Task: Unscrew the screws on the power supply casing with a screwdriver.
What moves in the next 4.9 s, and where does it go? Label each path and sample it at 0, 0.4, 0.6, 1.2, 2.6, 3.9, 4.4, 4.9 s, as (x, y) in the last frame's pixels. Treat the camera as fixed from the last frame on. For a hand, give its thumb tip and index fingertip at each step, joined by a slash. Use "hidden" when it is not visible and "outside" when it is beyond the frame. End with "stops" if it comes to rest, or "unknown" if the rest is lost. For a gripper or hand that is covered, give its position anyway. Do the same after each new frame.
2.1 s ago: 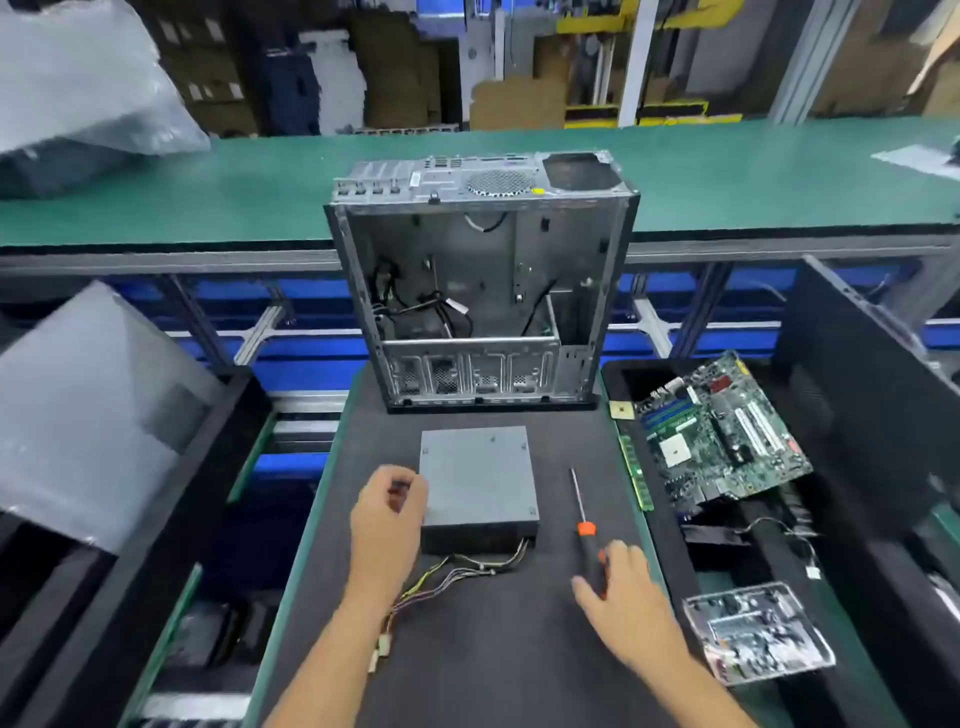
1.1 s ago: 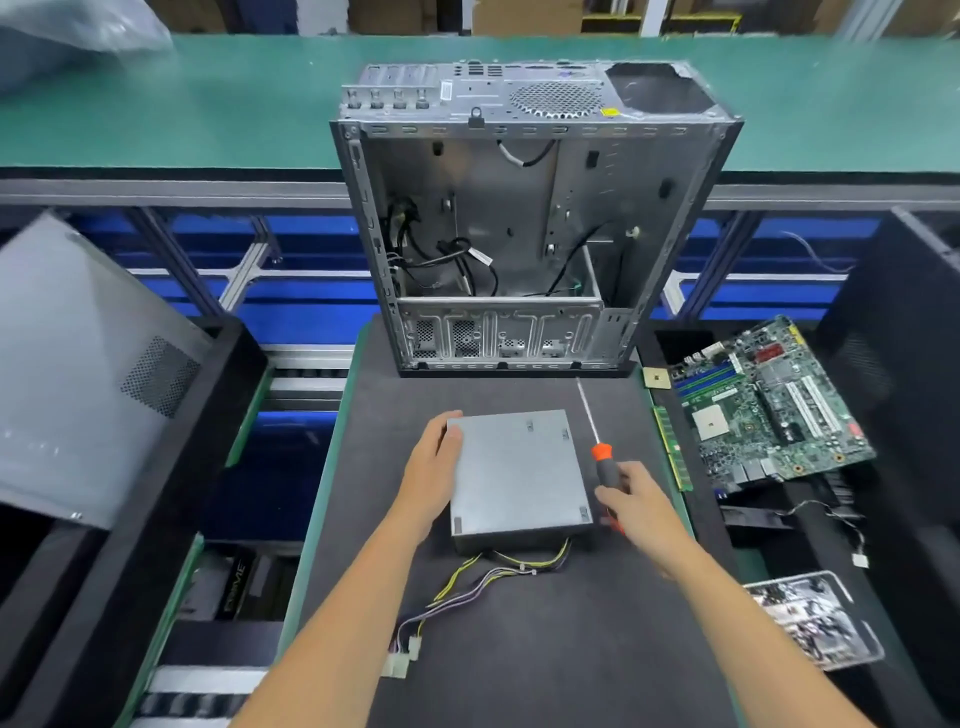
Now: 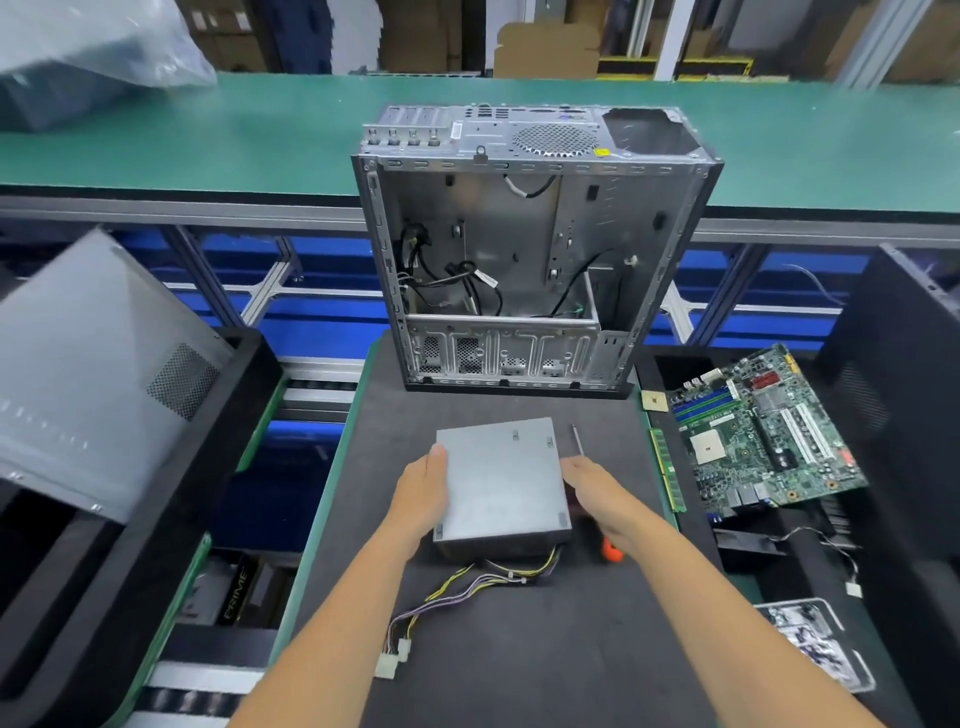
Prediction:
grey power supply with cables: (502, 486) (468, 478) (461, 478) (422, 485) (495, 510) stops
orange and black screwdriver: (591, 486) (591, 486) (591, 486) (591, 486) (594, 489) (460, 394) stops
left hand: (434, 443)/(455, 466) (402, 438)/(407, 424) (478, 422)/(435, 402) (452, 444)/(386, 422) (438, 440)/(445, 423) (446, 439)/(452, 434) stops
right hand: (554, 460)/(539, 473) (513, 436)/(504, 460) (510, 420)/(487, 452) (489, 453)/(478, 479) (596, 504)/(626, 499) (461, 351)/(484, 364) (448, 348)/(483, 342) (445, 349)/(482, 340)

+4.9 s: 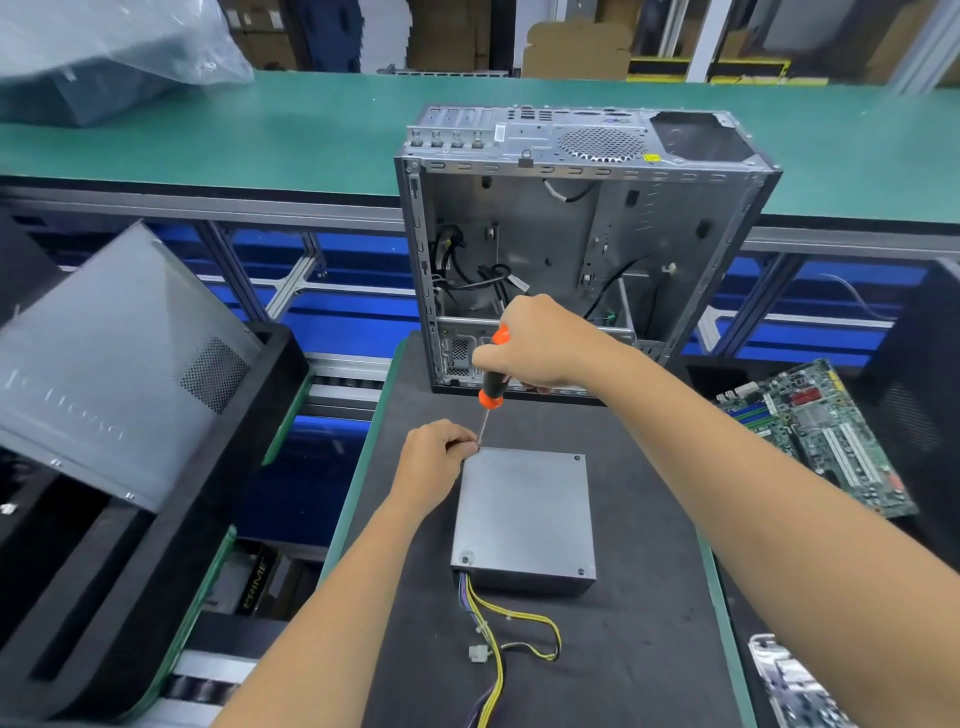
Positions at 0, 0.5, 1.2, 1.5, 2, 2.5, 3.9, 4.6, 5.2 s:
right hand: (483, 355)/(522, 348) (456, 344)/(499, 369) (500, 368)/(484, 368) (465, 338)/(492, 347) (437, 347)/(479, 354) (478, 368)/(481, 360) (476, 378)/(451, 359) (451, 334)/(485, 345) (469, 351)/(484, 346)

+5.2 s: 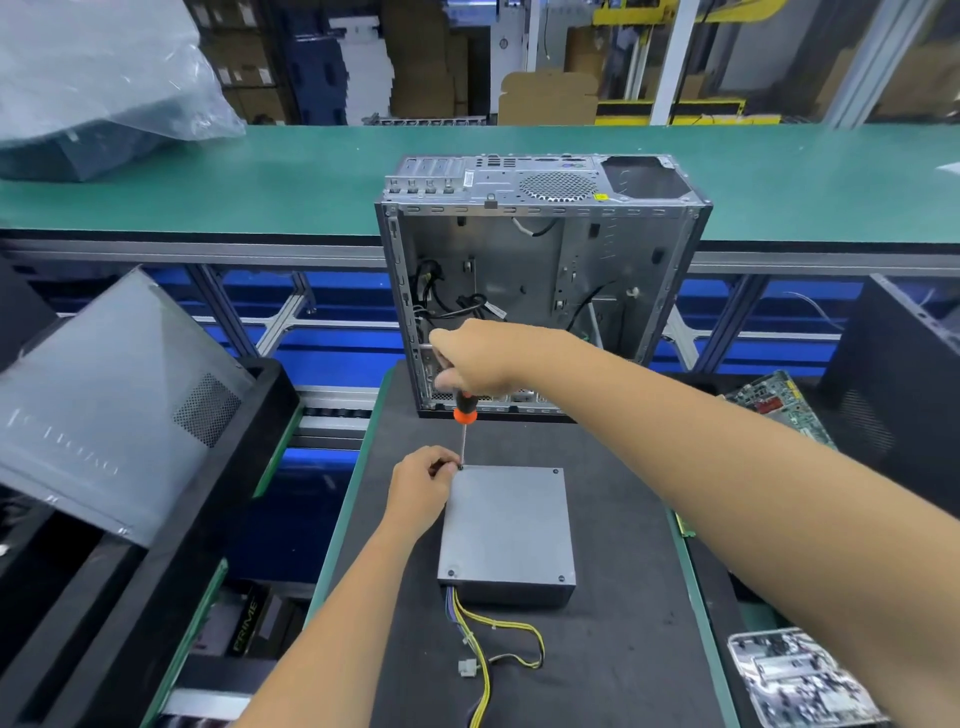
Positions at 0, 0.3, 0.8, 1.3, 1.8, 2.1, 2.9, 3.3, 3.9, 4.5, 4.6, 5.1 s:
right hand: (446, 373)/(459, 368) (432, 383)/(449, 369) (431, 369)/(468, 376) (447, 385)/(442, 374) (452, 392)/(442, 369) (440, 372)/(461, 367) (438, 380)/(446, 364) (430, 366)/(465, 373) (447, 388)/(434, 369) (439, 384)/(447, 374) (432, 363)/(469, 363) (444, 381)/(439, 365)

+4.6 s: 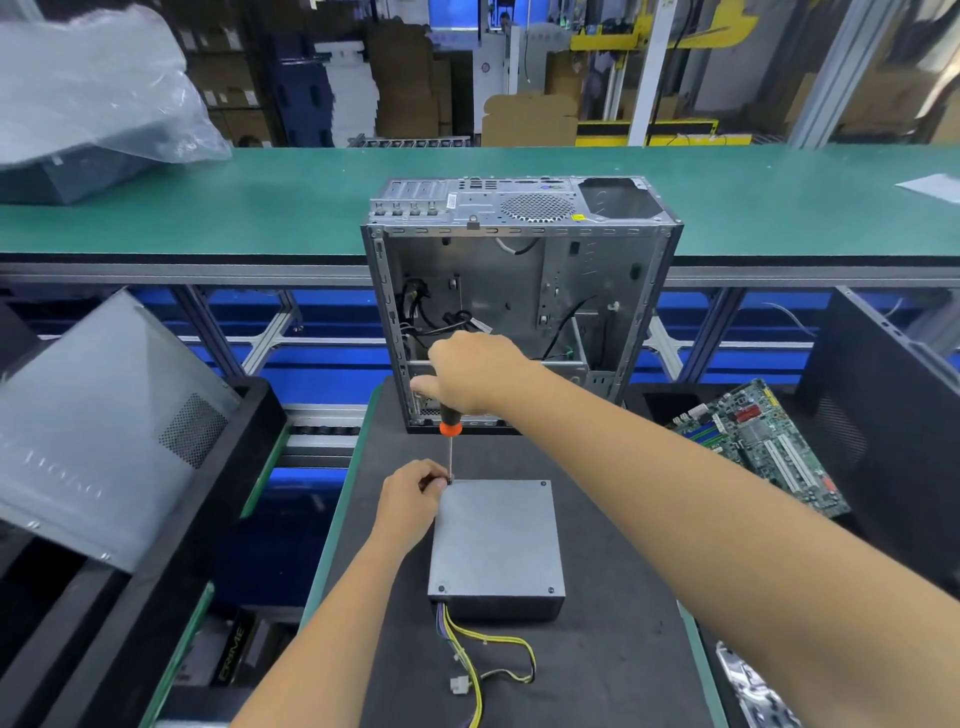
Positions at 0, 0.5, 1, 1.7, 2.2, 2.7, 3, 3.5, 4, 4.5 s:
orange and black screwdriver: (450, 428) (441, 426) (451, 423) (475, 435) (477, 438) (535, 408) (561, 420) (566, 426) stops
left hand: (438, 479)/(452, 479) (449, 479)/(452, 482) (436, 471)/(442, 475) (407, 515)/(401, 517) (397, 538)/(399, 527) (498, 469)/(500, 458) (542, 478)/(540, 474) (538, 477)/(545, 479) stops
right hand: (419, 379)/(455, 378) (431, 397)/(426, 381) (439, 387)/(463, 382) (498, 408)/(504, 410) (500, 410)/(505, 411) (526, 363)/(555, 359) (550, 377)/(576, 365) (550, 384)/(578, 374) (548, 383)/(577, 372) (554, 383)/(572, 388)

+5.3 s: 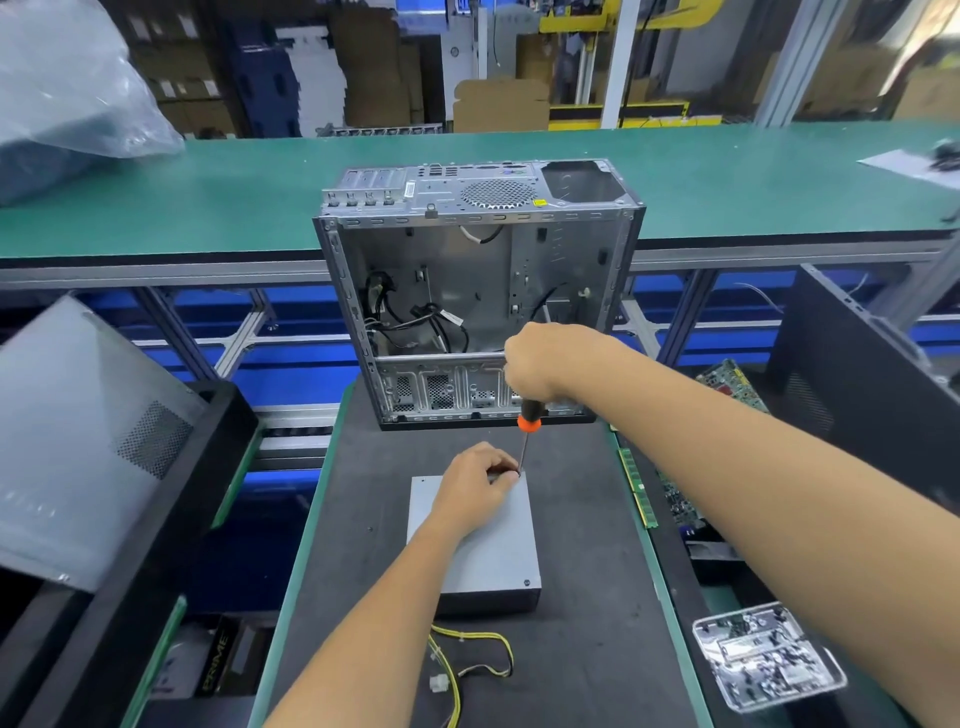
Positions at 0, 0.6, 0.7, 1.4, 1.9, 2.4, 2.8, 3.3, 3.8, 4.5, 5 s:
right hand: (516, 365)/(536, 374) (509, 373)/(530, 382) (516, 395)/(514, 378) (522, 402)/(498, 393) (528, 400)/(504, 384) (511, 404)/(496, 386) (529, 393)/(519, 384) (528, 397)/(509, 386) (507, 395)/(517, 384) (533, 403)/(514, 390) (527, 404)/(510, 387)

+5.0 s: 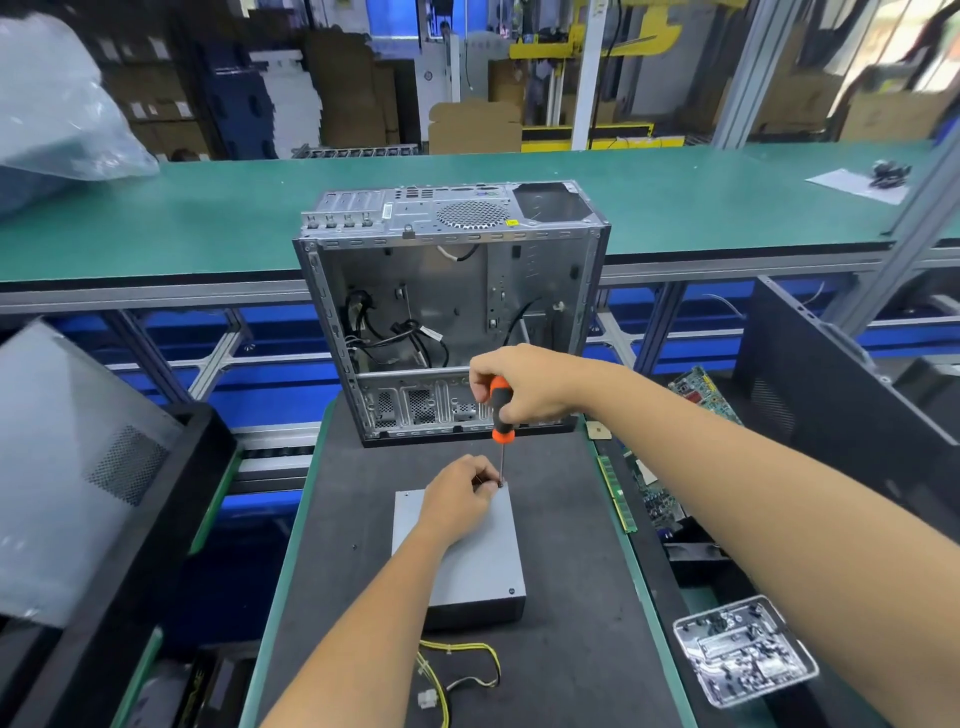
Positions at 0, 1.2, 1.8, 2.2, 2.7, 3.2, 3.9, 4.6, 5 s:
orange and black screwdriver: (502, 435) (511, 434) (507, 435) (506, 432) (511, 431) (514, 430) (517, 428) (518, 419) (445, 438)
left hand: (490, 482)/(500, 486) (494, 483)/(500, 487) (491, 483)/(500, 486) (495, 482)/(499, 486) (498, 483)/(501, 486) (497, 477)/(492, 480) (501, 472)/(494, 473) (480, 465)/(485, 467) (365, 475)/(377, 467)
right hand: (506, 415)/(490, 399) (489, 385)/(504, 386) (504, 409)/(494, 395) (499, 402)/(496, 388) (510, 409)/(500, 390) (510, 398)/(504, 387) (509, 390)/(514, 387) (526, 389)/(537, 395) (480, 448)/(473, 443)

